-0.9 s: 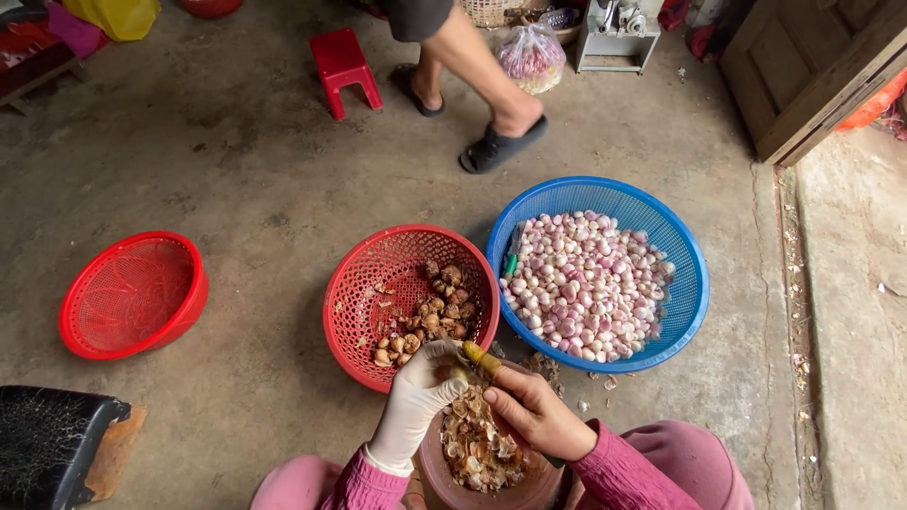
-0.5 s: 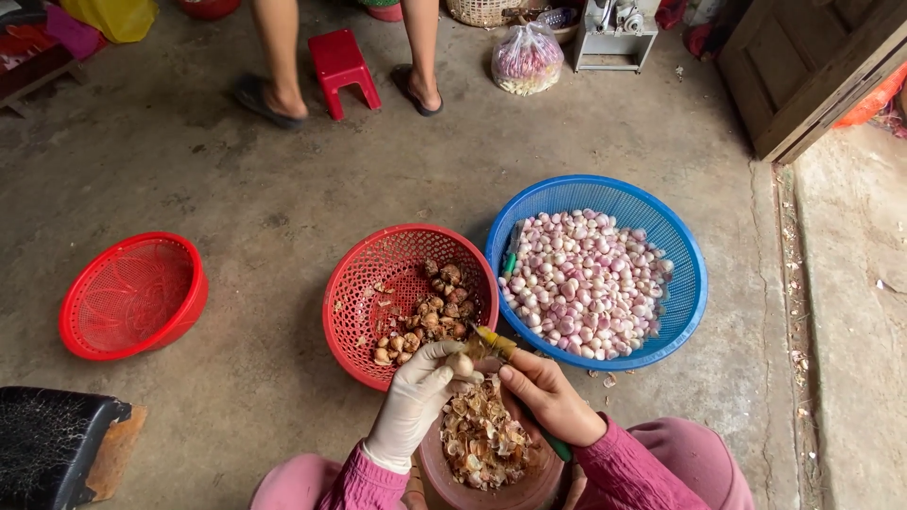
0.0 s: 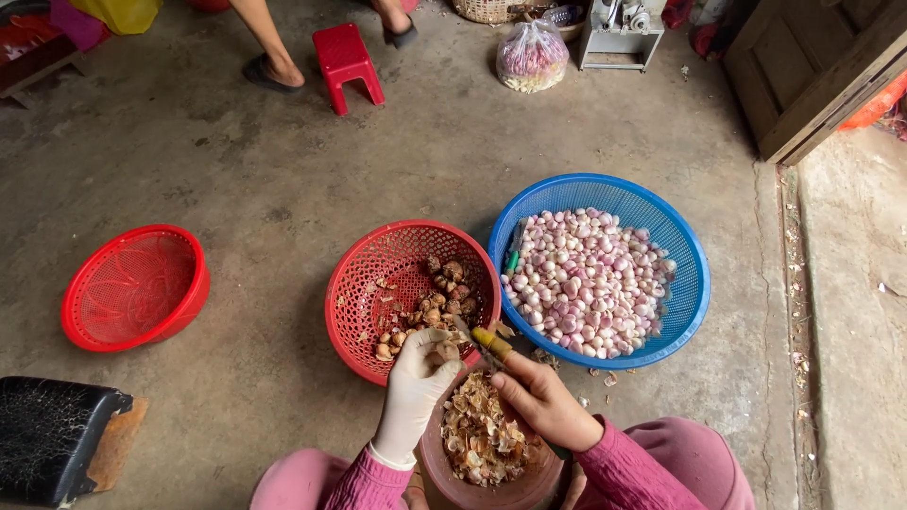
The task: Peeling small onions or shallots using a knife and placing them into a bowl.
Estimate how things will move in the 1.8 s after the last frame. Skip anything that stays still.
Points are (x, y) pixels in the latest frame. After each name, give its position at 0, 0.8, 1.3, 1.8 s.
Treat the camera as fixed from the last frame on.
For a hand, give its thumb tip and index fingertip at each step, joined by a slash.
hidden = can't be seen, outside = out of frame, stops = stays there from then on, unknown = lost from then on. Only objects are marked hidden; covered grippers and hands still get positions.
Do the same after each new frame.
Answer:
green-handled knife: (500, 373) (506, 370) (505, 403) (499, 391)
small shallot: (445, 353) (470, 373) (459, 354) (459, 360)
left hand: (460, 367)/(449, 338) (479, 381)/(474, 360) (441, 358)/(452, 341) (456, 365)/(459, 343)

